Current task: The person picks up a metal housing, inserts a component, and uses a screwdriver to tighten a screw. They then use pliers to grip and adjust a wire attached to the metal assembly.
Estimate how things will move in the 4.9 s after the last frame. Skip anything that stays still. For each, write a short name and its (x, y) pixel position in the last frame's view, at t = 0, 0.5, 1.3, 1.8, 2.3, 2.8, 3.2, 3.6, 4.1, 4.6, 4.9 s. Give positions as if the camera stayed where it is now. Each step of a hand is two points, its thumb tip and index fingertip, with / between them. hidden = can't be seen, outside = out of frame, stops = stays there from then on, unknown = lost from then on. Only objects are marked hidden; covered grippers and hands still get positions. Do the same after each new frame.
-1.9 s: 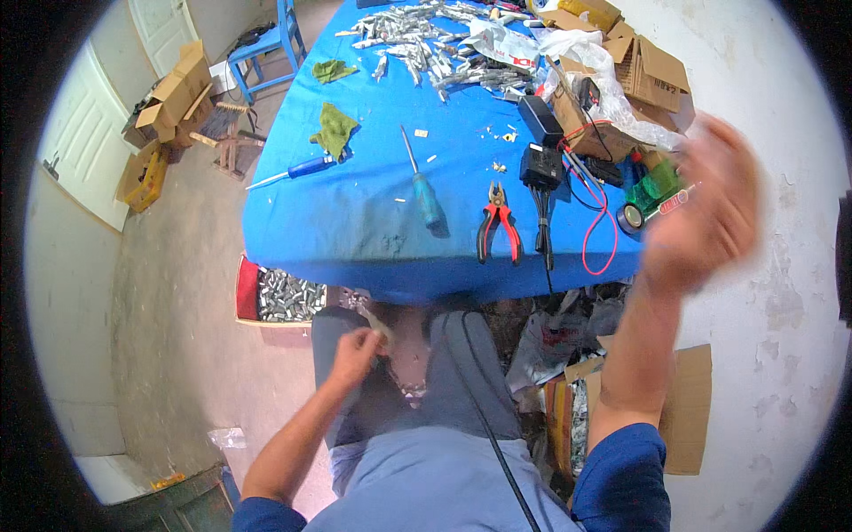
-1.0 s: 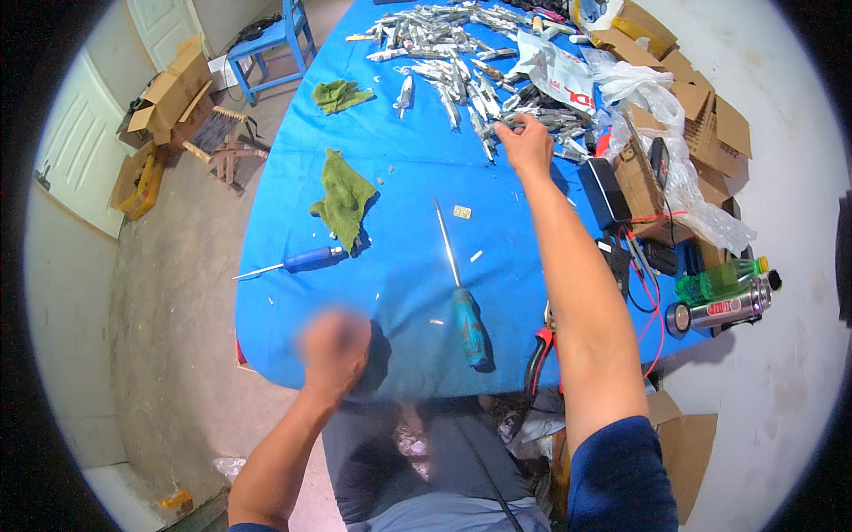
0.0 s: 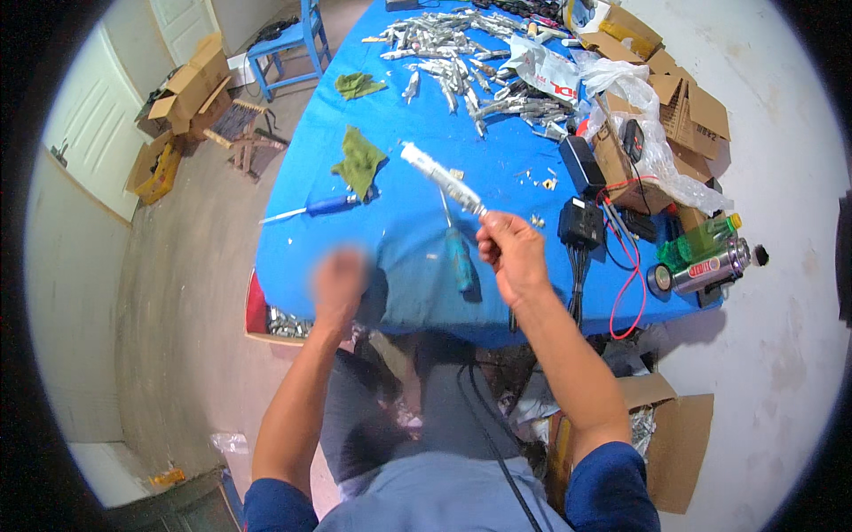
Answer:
long silver metal housing: (443, 178) (382, 346) (449, 449) (465, 478) (464, 479) (470, 476) (462, 476) (455, 467) (438, 453) (419, 444) (441, 456)
small silver wrapper scrap: hidden hidden hidden hidden hidden hidden hidden hidden hidden (478, 449) (627, 423)
left hand: (357, 257)/(354, 261) (393, 333)/(416, 345) (459, 463)/(451, 463) (463, 494)/(452, 493) (460, 494)/(455, 488) (473, 494)/(462, 493) (467, 488)/(453, 488) (460, 480)/(451, 468) (439, 460)/(423, 448) (434, 453)/(432, 453) (456, 467)/(449, 460)
right hand: (488, 217)/(483, 220) (415, 401)/(420, 392) (446, 452)/(454, 431) (474, 489)/(461, 467) (480, 490)/(494, 469) (466, 465)/(475, 461) (478, 487)/(472, 466) (472, 478)/(485, 460) (451, 460)/(466, 450) (476, 446)/(462, 445) (614, 424)/(613, 417)

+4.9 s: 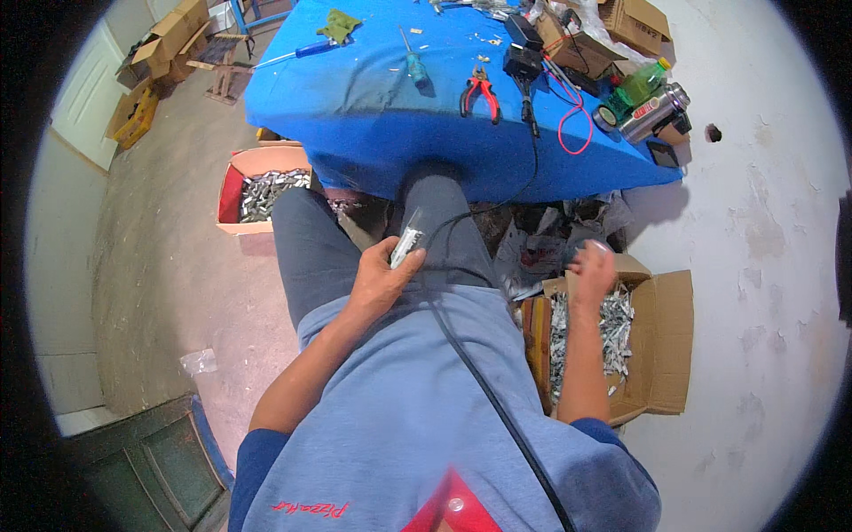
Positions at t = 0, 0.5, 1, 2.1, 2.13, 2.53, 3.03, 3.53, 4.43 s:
long silver metal housing: (406, 243) (426, 251) (429, 245) (422, 243) (422, 243) (405, 237) stops
left hand: (422, 251)/(415, 257) (434, 268)/(424, 261) (433, 256)/(433, 266) (423, 255)/(418, 264) (423, 255)/(418, 264) (397, 236)/(415, 258) (404, 238)/(419, 258) (399, 234)/(422, 264) (403, 239)/(421, 265)
right hand: (587, 246)/(585, 244) (439, 254)/(443, 252) (442, 246)/(430, 244) (433, 245)/(422, 239) (434, 245)/(423, 238) (421, 249)/(422, 245) (417, 236)/(418, 246) (431, 237)/(421, 246) (419, 232)/(426, 250)

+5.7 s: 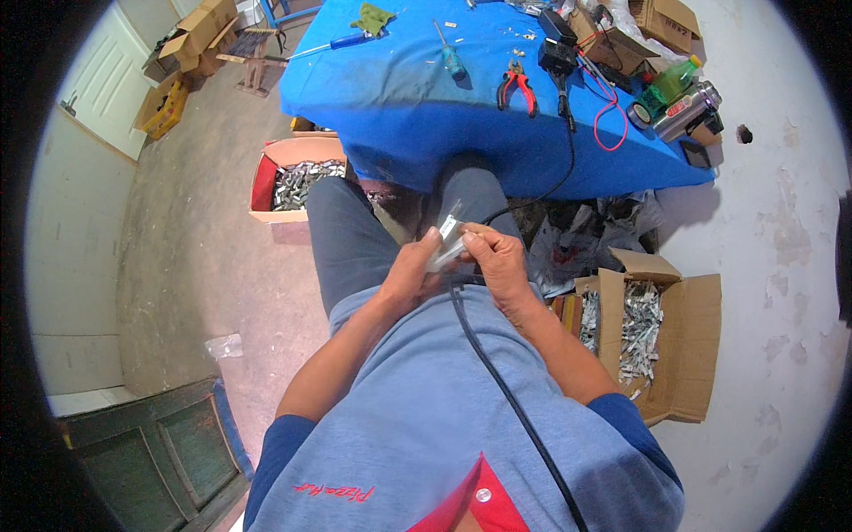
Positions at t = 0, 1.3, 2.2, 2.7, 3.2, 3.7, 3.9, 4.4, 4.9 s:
long silver metal housing: (446, 235) (426, 230) (426, 231) (429, 234) (427, 237) (440, 209) (446, 202) (435, 149) (411, 102)
left hand: (432, 227)/(447, 264) (414, 222)/(437, 249) (416, 222)/(442, 242) (416, 225)/(442, 255) (415, 225)/(442, 255) (419, 215)/(449, 247) (415, 214)/(450, 244) (409, 175)/(427, 207) (396, 117)/(409, 140)
right hand: (469, 237)/(457, 247) (604, 235)/(603, 234) (423, 278)/(426, 270) (649, 259)/(646, 256) (486, 233)/(484, 235) (436, 223)/(429, 223) (445, 209)/(431, 210) (434, 149)/(419, 157) (410, 100)/(408, 107)

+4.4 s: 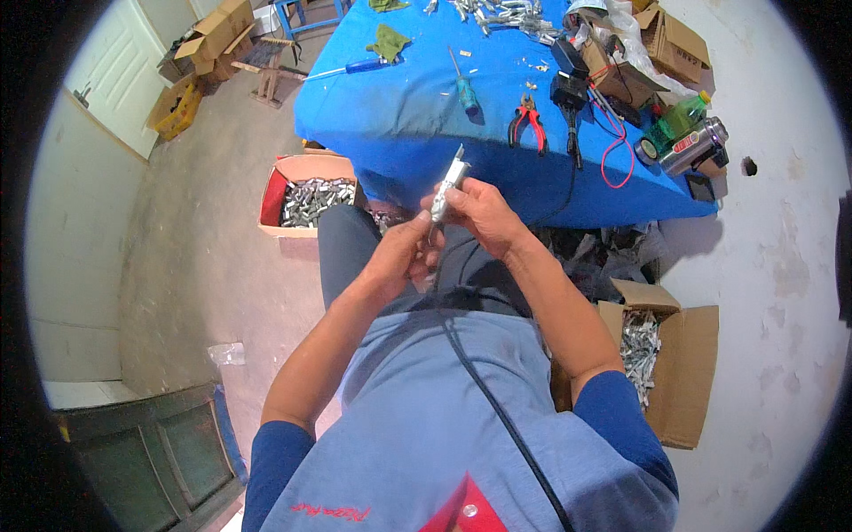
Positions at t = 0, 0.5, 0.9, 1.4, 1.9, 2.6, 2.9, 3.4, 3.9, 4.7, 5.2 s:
long silver metal housing: (449, 188) (426, 136) (420, 123) (425, 123) (427, 121) (425, 119) (426, 120) (424, 120) (420, 117) stops
teal-handled screwdriver: (462, 82) (462, 82) (462, 82) (469, 89) (496, 166) (491, 167) (493, 169) (490, 166) (487, 157) (480, 162) (478, 180)
left hand: (422, 213)/(438, 244) (411, 151)/(422, 174) (406, 139)/(412, 166) (404, 132)/(414, 161) (411, 131)/(416, 160) (411, 130)/(414, 160) (411, 130)/(414, 159) (409, 130)/(414, 160) (413, 129)/(414, 163) (406, 129)/(407, 162) (410, 130)/(406, 161)
right hand: (447, 188)/(432, 194) (425, 134)/(423, 140) (450, 113)/(458, 111) (479, 112)/(490, 107) (518, 194)/(522, 176) (512, 194)/(514, 176) (515, 196)/(517, 181) (513, 191)/(514, 178) (509, 180)/(507, 162) (504, 185)/(502, 166) (499, 200)/(495, 190)

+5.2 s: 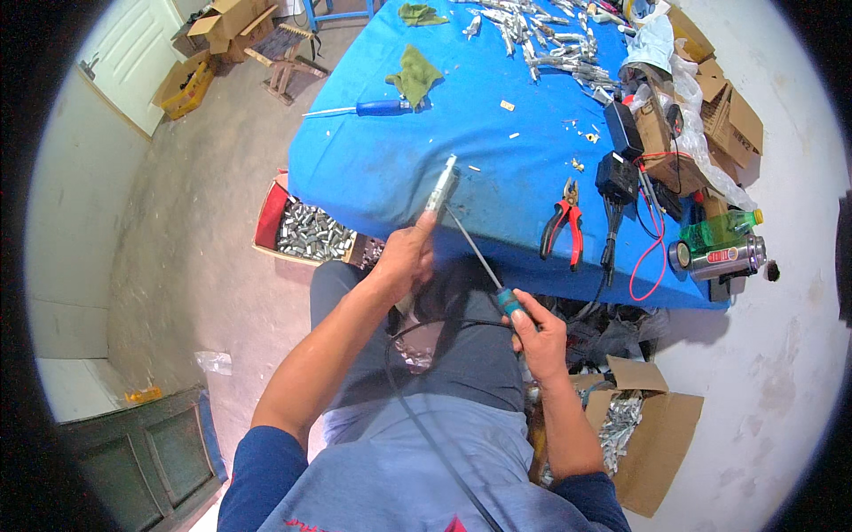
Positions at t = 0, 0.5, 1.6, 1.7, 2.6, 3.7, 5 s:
teal-handled screwdriver: (498, 285) (512, 280) (495, 270) (494, 270) (503, 262) (511, 246) (506, 242)
left hand: (429, 209)/(420, 247) (445, 219)/(436, 251) (416, 207)/(418, 248) (415, 207)/(418, 248) (417, 208)/(418, 249) (420, 208)/(419, 251) (418, 196)/(413, 242)
right hand: (517, 313)/(515, 294) (533, 312)/(533, 291) (513, 305)/(517, 278) (510, 306)/(514, 279) (522, 300)/(525, 273) (539, 267)/(530, 250) (531, 263)/(521, 247)

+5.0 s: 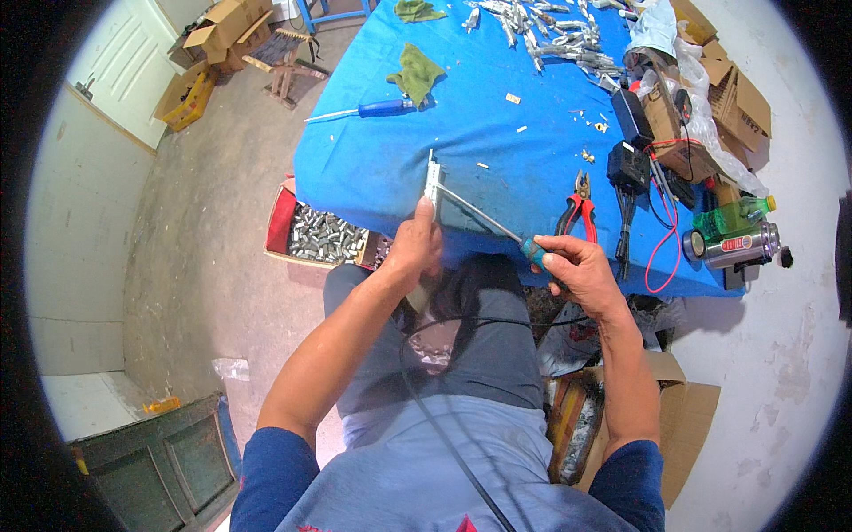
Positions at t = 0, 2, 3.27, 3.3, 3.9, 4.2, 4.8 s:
teal-handled screwdriver: (518, 239) (503, 240) (486, 249) (486, 248) (497, 242) stops
right hand: (544, 260)/(533, 243) (524, 262)/(520, 239) (498, 282)/(494, 256) (498, 281)/(495, 256) (520, 263)/(513, 246) (522, 264)/(516, 249) (507, 279)/(503, 253)

